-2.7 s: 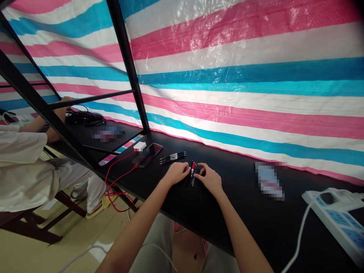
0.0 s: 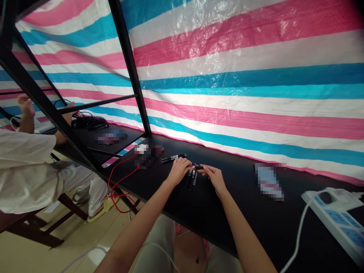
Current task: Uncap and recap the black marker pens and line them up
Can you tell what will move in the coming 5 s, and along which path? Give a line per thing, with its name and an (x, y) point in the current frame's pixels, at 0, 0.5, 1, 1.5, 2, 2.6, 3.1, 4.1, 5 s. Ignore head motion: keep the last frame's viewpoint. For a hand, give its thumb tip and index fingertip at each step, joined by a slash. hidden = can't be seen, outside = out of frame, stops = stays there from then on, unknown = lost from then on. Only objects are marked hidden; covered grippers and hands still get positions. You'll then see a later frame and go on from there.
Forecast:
black marker pen: (191, 167) (186, 161) (182, 165) (186, 173) stops
black marker pen: (174, 159) (174, 159) (174, 159) (174, 159) (174, 159) (174, 159) (174, 159) (181, 165) (192, 167)
thin translucent pen refill: hidden (213, 163) (218, 176) (209, 184) (202, 177) (197, 175) stops
left hand: (193, 168)/(192, 167) (187, 161)/(186, 161) (186, 161)/(183, 166) (189, 168)/(185, 172) (190, 169)/(185, 173) (189, 167)/(186, 171) (179, 163)/(180, 156) (183, 164)/(180, 162) (194, 168)/(194, 165)
right hand: (205, 166)/(200, 165) (230, 161)/(223, 162) (225, 161)/(221, 167) (205, 166)/(204, 168) (205, 168)/(205, 164) (200, 174)/(199, 165) (203, 174)/(197, 166) (203, 172)/(197, 169) (205, 165)/(202, 162)

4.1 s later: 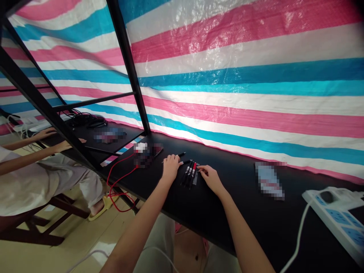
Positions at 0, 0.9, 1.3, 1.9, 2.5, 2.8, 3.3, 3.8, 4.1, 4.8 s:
black marker pen: (180, 164) (192, 166) (192, 166) (184, 163) (185, 172) stops
thin translucent pen refill: hidden hidden hidden (212, 168) (206, 177) (202, 177) (198, 175) stops
left hand: (182, 163)/(179, 161) (194, 167)/(194, 164) (194, 168)/(193, 166) (185, 162)/(183, 164) (188, 167)/(182, 171) (188, 166)/(182, 171) (188, 166)/(182, 171) (188, 166)/(182, 171) (186, 164)/(183, 169) (175, 159)/(173, 159)
right hand: (202, 171)/(197, 168) (205, 164)/(201, 160) (206, 163)/(204, 162) (223, 159)/(220, 164) (211, 162)/(212, 167) (207, 165)/(209, 163) (201, 169)/(203, 161) (199, 172)/(200, 166) (199, 173)/(199, 166) (201, 171)/(199, 167)

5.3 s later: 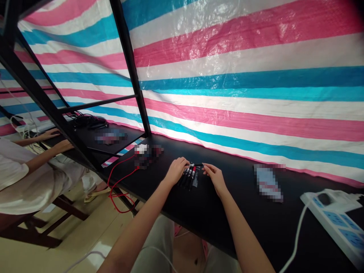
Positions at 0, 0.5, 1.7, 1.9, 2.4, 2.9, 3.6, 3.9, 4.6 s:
black marker pen: (191, 165) (192, 163) (179, 157) (180, 158) (178, 168) (179, 169) (182, 172) stops
thin translucent pen refill: hidden hidden (213, 180) (211, 181) (205, 178) (199, 176) stops
left hand: (189, 166)/(190, 166) (188, 165)/(191, 162) (178, 159)/(179, 156) (178, 160)/(179, 157) (179, 166)/(180, 164) (179, 168)/(181, 165) (180, 171)/(181, 167) (180, 172)/(181, 169) (183, 170)/(182, 166)
right hand: (205, 166)/(202, 164) (209, 164)/(209, 161) (213, 164)/(213, 168) (210, 165)/(212, 167) (205, 169)/(207, 165) (202, 175)/(200, 168) stops

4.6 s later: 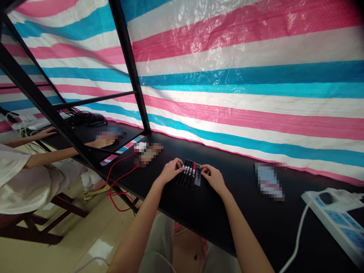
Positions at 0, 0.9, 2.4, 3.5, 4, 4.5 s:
black marker pen: (182, 171) (182, 171) (182, 171) (182, 173) (182, 171) (180, 159)
thin translucent pen refill: (200, 176) (200, 176) (200, 176) (200, 175) (204, 178) (211, 168)
left hand: (183, 169)/(182, 165) (179, 162)/(177, 166) (177, 164)/(180, 165) (184, 167)/(179, 167) (181, 169)/(178, 169) (179, 161)/(179, 161)
right hand: (204, 173)/(200, 169) (204, 172)/(200, 169) (204, 172)/(200, 169) (202, 172)/(200, 171) (202, 171)/(206, 175) (212, 172)/(213, 171)

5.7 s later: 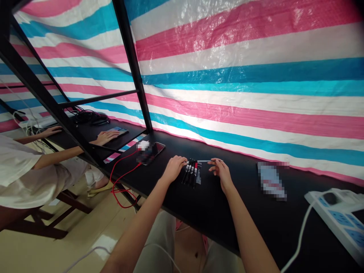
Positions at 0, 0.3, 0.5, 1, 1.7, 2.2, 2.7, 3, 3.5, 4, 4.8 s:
black marker pen: (187, 171) (187, 171) (187, 171) (187, 171) (187, 171) (187, 171) (187, 171) (187, 171) (186, 170) (185, 168) (187, 159)
black marker pen: (187, 162) (187, 162) (187, 162) (187, 162) (193, 159) (183, 155) (178, 159) (173, 160) stops
thin translucent pen refill: (200, 174) (200, 174) (200, 174) (200, 174) (200, 174) (200, 174) (200, 174) (201, 175) (212, 167) (224, 168) (215, 160)
left hand: (187, 163)/(188, 163) (186, 163)/(188, 163) (186, 163)/(187, 163) (187, 163)/(188, 163) (186, 162)/(187, 162) (181, 157)/(183, 156) (179, 160)/(177, 161) (176, 159)/(176, 158) (184, 167)/(180, 169) (185, 167)/(181, 168) (186, 161)/(187, 159)
right hand: (217, 159)/(212, 160) (217, 159)/(213, 159) (218, 159)/(213, 160) (218, 159)/(213, 159) (207, 164)/(204, 159) (205, 168)/(203, 170) (203, 169)/(201, 171) (203, 170)/(202, 172) (215, 169)/(213, 168) (224, 169)/(225, 169) (226, 159)/(225, 158)

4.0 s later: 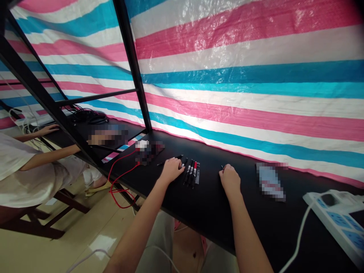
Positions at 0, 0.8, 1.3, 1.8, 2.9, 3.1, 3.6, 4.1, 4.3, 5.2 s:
black marker pen: (189, 172) (189, 172) (189, 172) (189, 172) (189, 172) (189, 172) (189, 172) (187, 171) (187, 171) (185, 158)
black marker pen: (184, 168) (186, 159) (188, 162) (191, 164) (173, 161) (173, 161) stops
thin translucent pen refill: (198, 174) (198, 174) (198, 174) (198, 174) (198, 174) (198, 174) (198, 174) (199, 175) (201, 172) (215, 169)
thin translucent pen refill: (223, 168) (215, 160) (210, 160) (208, 162) hidden hidden hidden hidden hidden hidden
left hand: (184, 167)/(180, 168) (186, 161)/(186, 160) (189, 164)/(189, 163) (190, 166)/(189, 166) (175, 161)/(174, 161) (175, 160)/(175, 161) (190, 167)/(185, 165) (185, 170)/(184, 168) (185, 169)/(184, 169) (184, 161)/(183, 160)
right hand: (223, 170)/(224, 170) (225, 160)/(225, 159) (222, 159)/(221, 159) (217, 161)/(216, 160) (207, 170)/(203, 169) (206, 171)/(203, 170) (203, 173)/(200, 172) (201, 175)/(200, 174) (203, 174)/(204, 176) (217, 172)/(216, 173)

